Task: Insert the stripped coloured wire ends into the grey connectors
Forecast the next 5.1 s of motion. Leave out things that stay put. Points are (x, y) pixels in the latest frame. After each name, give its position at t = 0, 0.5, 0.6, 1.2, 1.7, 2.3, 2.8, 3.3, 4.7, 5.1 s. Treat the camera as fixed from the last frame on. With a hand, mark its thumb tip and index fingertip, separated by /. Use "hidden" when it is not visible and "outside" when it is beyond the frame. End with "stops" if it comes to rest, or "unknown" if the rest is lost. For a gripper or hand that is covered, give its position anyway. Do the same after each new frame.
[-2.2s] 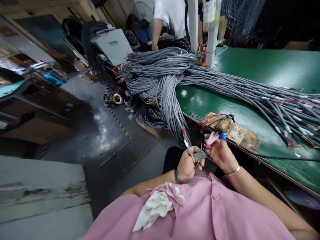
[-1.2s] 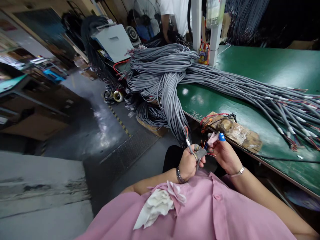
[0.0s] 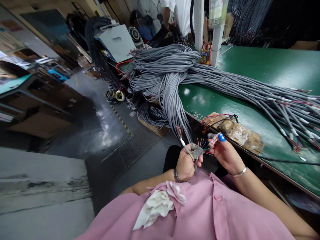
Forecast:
grey cable with coloured wire ends: (197, 159) (199, 158) (199, 158) (200, 161) (204, 168) (202, 167) (199, 164) (197, 161) (198, 160) (200, 157)
grey cable with coloured wire ends: (183, 143) (187, 140) (188, 140) (190, 148) (199, 157) (196, 155) (188, 148) (187, 142) (190, 139) (192, 136)
left hand: (202, 149)/(199, 154) (205, 147)/(202, 152) (205, 147)/(202, 152) (205, 154)/(202, 158) (213, 167)/(207, 169) (210, 163)/(207, 169) (205, 156)/(204, 164) (204, 153)/(202, 158) (207, 152)/(204, 156) (208, 149)/(205, 153)
right hand: (220, 135)/(213, 138) (219, 137)/(214, 138) (220, 137)/(214, 137) (218, 147)/(211, 156) (208, 159)/(208, 162) (207, 156)/(206, 159) (206, 153)/(207, 158) (224, 138)/(213, 144) (220, 138)/(215, 141) (223, 134)/(211, 138)

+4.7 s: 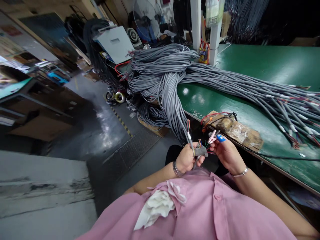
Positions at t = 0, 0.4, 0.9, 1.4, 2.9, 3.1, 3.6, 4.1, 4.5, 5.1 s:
grey cable with coloured wire ends: (190, 137) (191, 135) (190, 139) (188, 136) (190, 136) (191, 137) (186, 141) (191, 139) (189, 144) (188, 143)
right hand: (219, 135)/(214, 139) (222, 131)/(210, 136) (227, 132)/(212, 137) (219, 134)/(213, 138) (219, 133)/(212, 135) (221, 133)/(212, 136) (218, 135)/(212, 138) (219, 136)/(214, 138) (221, 137)/(211, 143) (209, 154)/(208, 151)

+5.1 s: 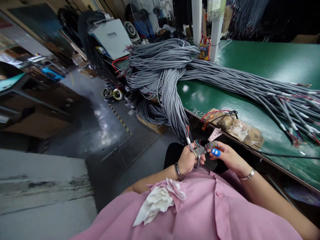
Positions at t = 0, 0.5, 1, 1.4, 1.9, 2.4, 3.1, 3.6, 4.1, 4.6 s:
grey cable with coloured wire ends: (189, 141) (191, 144) (189, 143) (187, 137) (194, 134) (193, 138) (191, 135) (187, 139) (189, 137) (193, 142)
left hand: (204, 147)/(203, 152) (205, 151)/(205, 157) (204, 149)/(204, 154) (203, 145)/(203, 151) (210, 145)/(208, 151) (209, 149)/(207, 154) (208, 144)/(207, 149) (205, 147)/(204, 151) (205, 142)/(205, 147) (207, 145)/(205, 151)
right hand: (210, 152)/(208, 149) (207, 148)/(209, 151) (205, 146)/(205, 150) (225, 134)/(212, 140) (220, 131)/(215, 135) (228, 129)/(216, 135) (220, 133)/(215, 135) (226, 130)/(213, 135) (220, 132)/(215, 135) (224, 131)/(215, 135)

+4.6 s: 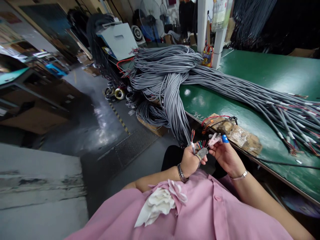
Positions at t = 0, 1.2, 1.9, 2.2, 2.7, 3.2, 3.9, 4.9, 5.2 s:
grey cable with coloured wire ends: (201, 158) (198, 160) (201, 169) hidden hidden hidden hidden hidden hidden
grey cable with coloured wire ends: (193, 145) (190, 142) (199, 161) (200, 165) (211, 163) (215, 164) (202, 164) (198, 159) (199, 157)
left hand: (207, 149)/(205, 155) (204, 151)/(203, 156) (209, 168)/(207, 171) (207, 177)/(207, 170) (195, 172)/(194, 170) (195, 177)/(192, 176) (208, 166)/(204, 169) (202, 155)/(202, 161) (202, 156)/(202, 162)
right hand: (224, 136)/(215, 140) (227, 138)/(214, 141) (209, 166)/(208, 158) (205, 165)/(206, 163) (219, 164)/(220, 160) (221, 164)/(221, 161) (206, 159)/(206, 160) (206, 157)/(208, 159) (209, 154)/(207, 157)

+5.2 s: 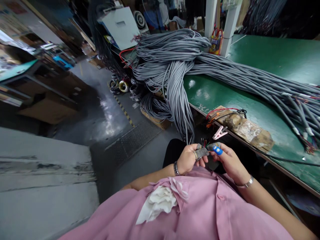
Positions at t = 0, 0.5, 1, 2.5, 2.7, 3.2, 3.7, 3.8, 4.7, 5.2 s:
grey cable with coloured wire ends: (203, 151) (204, 154) (204, 152) (210, 149) (210, 154) (210, 150) (207, 152) (209, 154) (216, 152) (215, 150)
left hand: (206, 150)/(206, 156) (209, 154)/(207, 161) (207, 150)/(205, 157) (213, 149)/(212, 152) (215, 153)/(210, 157) (215, 148)/(212, 152) (213, 150)/(209, 155) (214, 152)/(209, 157) (220, 152)/(215, 156) (219, 149)/(216, 152)
right hand: (214, 148)/(212, 151) (208, 149)/(208, 150) (209, 148)/(209, 151) (232, 129)/(218, 133) (235, 130)/(220, 135) (228, 129)/(216, 132) (233, 130)/(218, 135) (232, 130)/(218, 135) (234, 135)/(220, 139) (235, 131)/(217, 132)

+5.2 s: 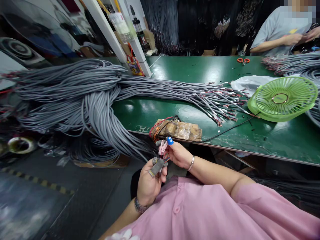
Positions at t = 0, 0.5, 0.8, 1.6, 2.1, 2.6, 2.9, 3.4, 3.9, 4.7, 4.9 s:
grey cable with coloured wire ends: (159, 165) (155, 164) (156, 164) (159, 177) (162, 179) (157, 174) (155, 167) (150, 168) (151, 166) (154, 171) (159, 172)
left hand: (162, 162)/(163, 165) (156, 160)/(158, 166) (157, 162)/(159, 166) (164, 176)/(164, 178) (169, 178)/(169, 183) (158, 172)/(159, 174) (156, 163)/(160, 167) (152, 163)/(156, 166) (152, 161)/(156, 164) (157, 167)/(161, 171) (164, 171)/(165, 175)
right hand: (169, 138)/(158, 145) (162, 138)/(158, 143) (163, 138)/(158, 143) (161, 174)/(164, 169) (162, 176)/(165, 173) (169, 153)/(168, 160) (165, 142)/(161, 152) (161, 140)/(155, 147) (162, 139)/(158, 145) (163, 152)/(160, 160) (160, 165)/(164, 164)

